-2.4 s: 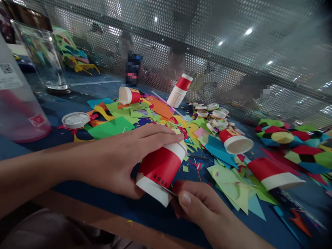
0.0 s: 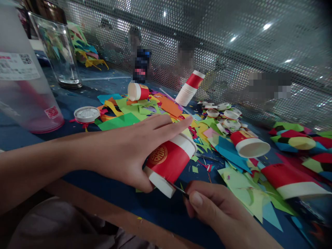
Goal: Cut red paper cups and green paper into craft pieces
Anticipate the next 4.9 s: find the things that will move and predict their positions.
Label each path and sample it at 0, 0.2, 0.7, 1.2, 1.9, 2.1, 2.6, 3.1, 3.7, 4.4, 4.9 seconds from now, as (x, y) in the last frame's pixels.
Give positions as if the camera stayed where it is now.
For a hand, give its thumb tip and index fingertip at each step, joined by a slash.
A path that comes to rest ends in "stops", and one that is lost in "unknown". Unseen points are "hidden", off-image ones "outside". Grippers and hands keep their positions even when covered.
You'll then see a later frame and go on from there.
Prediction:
red paper cup with gold emblem: (171, 161) (169, 160) (170, 158) (171, 159) (195, 146) (203, 147) (209, 149) (207, 149) (207, 147) (204, 152) (203, 151)
white paper cup base: (160, 183) (158, 182) (160, 180) (161, 181) (180, 166) (184, 164) (184, 166) (183, 165) (181, 165) (181, 169) (182, 167)
black thread snips: (182, 192) (180, 191) (181, 188) (180, 187) (208, 180) (209, 179) (212, 180) (207, 177) (207, 178) (205, 178) (204, 177)
left hand: (154, 184)/(195, 118) (156, 181)/(199, 120) (159, 180)/(193, 119) (158, 179)/(190, 121) (177, 176)/(163, 146) (182, 165)/(174, 145) (179, 167)/(167, 152) (179, 163)/(167, 152) (176, 162)/(166, 154) (176, 162)/(167, 157) (179, 161)/(167, 156)
right hand: (182, 186)/(193, 218) (180, 184)/(192, 216) (178, 184)/(194, 215) (179, 182)/(193, 213) (213, 176)/(199, 201) (211, 175)/(198, 202) (217, 174)/(198, 199) (211, 173)/(198, 201) (210, 169)/(194, 192) (206, 171)/(196, 202) (206, 172)/(196, 202)

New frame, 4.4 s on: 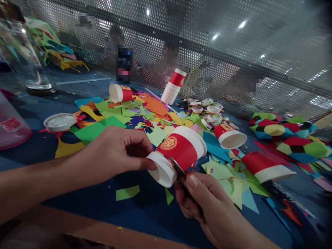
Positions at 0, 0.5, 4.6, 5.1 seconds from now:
white paper cup base: (161, 169) (161, 168) (136, 185) (136, 185)
black thread snips: (182, 176) (182, 175) (203, 150) (208, 163)
right hand: (181, 170)/(176, 200) (182, 171)/(176, 200) (196, 154)/(200, 164) (196, 163)/(199, 170)

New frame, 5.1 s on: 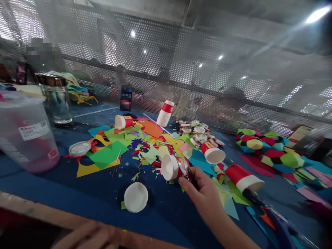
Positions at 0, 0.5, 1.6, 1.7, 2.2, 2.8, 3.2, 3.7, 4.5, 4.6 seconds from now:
red paper cup with gold emblem: (174, 167) (174, 167) (174, 167) (174, 167) (174, 167) (174, 167) (174, 167) (226, 152) (225, 186) (221, 188)
white paper cup base: (136, 197) (137, 198) (157, 172) (163, 176) (163, 180) (163, 187) stops
black thread snips: (189, 176) (193, 185) (181, 199) stops
right hand: (180, 176)/(184, 182) (186, 188)/(187, 191) (169, 184)/(170, 178) (172, 178)/(172, 183) (178, 187)/(171, 181) (195, 186)/(189, 170) (178, 173)/(182, 153) (228, 160)/(240, 152) (219, 169)/(227, 162) (218, 168)/(215, 160)

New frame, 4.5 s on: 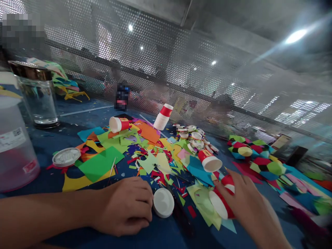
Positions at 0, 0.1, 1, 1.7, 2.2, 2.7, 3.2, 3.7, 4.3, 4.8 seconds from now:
red paper cup with gold emblem: (222, 196) (220, 199) (206, 152) (196, 147) (152, 131) (138, 120) (132, 116) hidden hidden (133, 117)
bottomless red paper cup: (209, 160) (209, 160) (201, 153) (194, 151) (154, 136) (108, 123) (128, 120) (116, 121) (117, 120) hidden
bottomless red paper cup: (119, 124) (119, 124) (119, 124) (119, 124) (119, 124) (120, 123) (122, 122) (110, 120) (112, 118) (118, 115)
left hand: (148, 222)/(151, 224) (147, 222)/(149, 224) (145, 227)/(147, 228) (145, 229)/(149, 226) (147, 210)/(147, 211) (142, 218)/(143, 213) (143, 214)/(143, 215) (142, 215)/(142, 215) (142, 217)/(144, 217) (142, 214)/(142, 217)
right hand: (216, 178)/(224, 171) (217, 179)/(212, 170) (210, 151)/(203, 146) (198, 150)/(195, 136) (165, 134)/(150, 115) (112, 121)/(92, 98) (132, 117)/(122, 104) (111, 119)/(111, 113) (115, 117)/(117, 113) (119, 118)/(121, 113)

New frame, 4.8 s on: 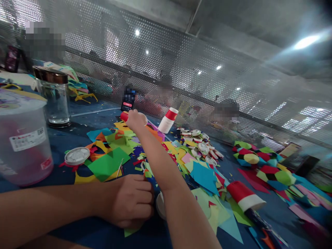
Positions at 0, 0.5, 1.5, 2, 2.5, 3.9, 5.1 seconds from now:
red paper cup with gold emblem: (140, 120) (183, 131) (166, 140) (165, 143) (164, 145) (209, 155) (205, 154)
bottomless red paper cup: hidden hidden (163, 146) (158, 152) (163, 151) (210, 160) (206, 158)
bottomless red paper cup: (125, 117) (172, 148) (160, 153) (160, 153) (160, 154) (210, 165) (207, 161)
left hand: (149, 216)/(149, 219) (153, 206)/(162, 207) (150, 173)/(154, 177) (149, 165)/(150, 170) (149, 170)/(152, 174) (149, 169)/(152, 173) (148, 171)/(150, 175)
right hand: (126, 120)/(128, 115) (165, 139)/(164, 136) (172, 140)/(156, 125) (157, 152)/(148, 134) (158, 156)/(159, 130) (203, 143)/(203, 138) (171, 109)/(173, 107)

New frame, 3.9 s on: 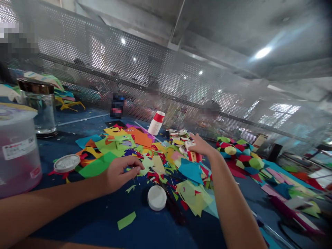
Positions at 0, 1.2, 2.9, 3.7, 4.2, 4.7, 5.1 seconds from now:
black thread snips: (174, 207) (174, 207) (174, 207) (176, 206) (192, 193) (184, 165) (167, 180)
red paper cup with white base: (159, 118) (160, 115) (165, 134) (140, 153) (139, 153) (138, 157) (137, 167)
left hand: (139, 166)/(142, 170) (138, 169)/(141, 173) (136, 166)/(135, 148) (141, 168)/(132, 143) (142, 165)/(134, 145) (140, 160)/(140, 150) (145, 186)/(140, 154)
right hand: (187, 140)/(188, 135) (158, 112)/(160, 110) (162, 141)/(162, 129) (174, 206)/(175, 203) (193, 201)/(196, 205) (183, 168)/(179, 183) (160, 183)/(163, 188)

